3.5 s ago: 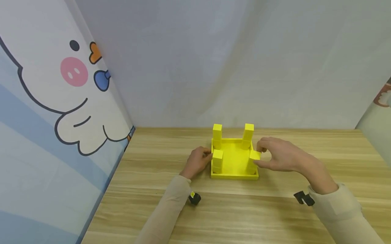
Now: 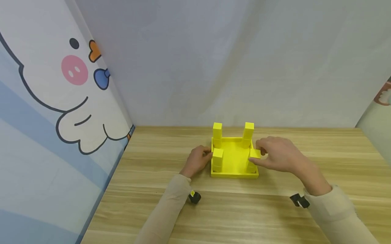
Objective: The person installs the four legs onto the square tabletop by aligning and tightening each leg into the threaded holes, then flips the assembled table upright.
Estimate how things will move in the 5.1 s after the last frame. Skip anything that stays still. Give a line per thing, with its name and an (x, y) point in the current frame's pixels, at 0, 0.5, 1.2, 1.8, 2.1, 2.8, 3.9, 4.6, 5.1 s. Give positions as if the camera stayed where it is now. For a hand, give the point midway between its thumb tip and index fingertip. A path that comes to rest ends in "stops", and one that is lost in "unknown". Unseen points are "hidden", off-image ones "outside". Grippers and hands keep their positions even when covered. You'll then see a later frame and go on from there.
yellow square toy table: (235, 157) (235, 157) (235, 157) (235, 157) (235, 157) (234, 157) (236, 147) (242, 138) (243, 131)
yellow square table leg: (253, 160) (253, 160) (253, 160) (253, 160) (253, 161) (250, 154) (247, 126) (255, 109) (253, 100)
left hand: (210, 152) (210, 151) (209, 151) (210, 151) (209, 153) (206, 148) (208, 145) (214, 139) (212, 131)
right hand: (251, 156) (251, 154) (255, 149) (249, 154) (248, 152) (252, 155) (255, 148) (257, 140) (262, 133)

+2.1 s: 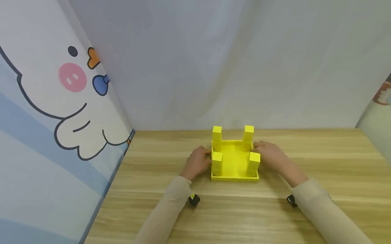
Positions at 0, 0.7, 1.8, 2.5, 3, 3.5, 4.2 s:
yellow square toy table: (235, 160) (233, 160) (235, 150) (240, 141) (241, 134) (240, 132) (237, 135)
yellow square table leg: (254, 163) (249, 156) (246, 128) (253, 111) (251, 103) hidden hidden
left hand: (209, 156) (205, 151) (207, 148) (213, 142) (210, 134) (207, 132) (210, 133)
right hand: (248, 155) (252, 158) (255, 151) (257, 143) (261, 135) (261, 132) (251, 135)

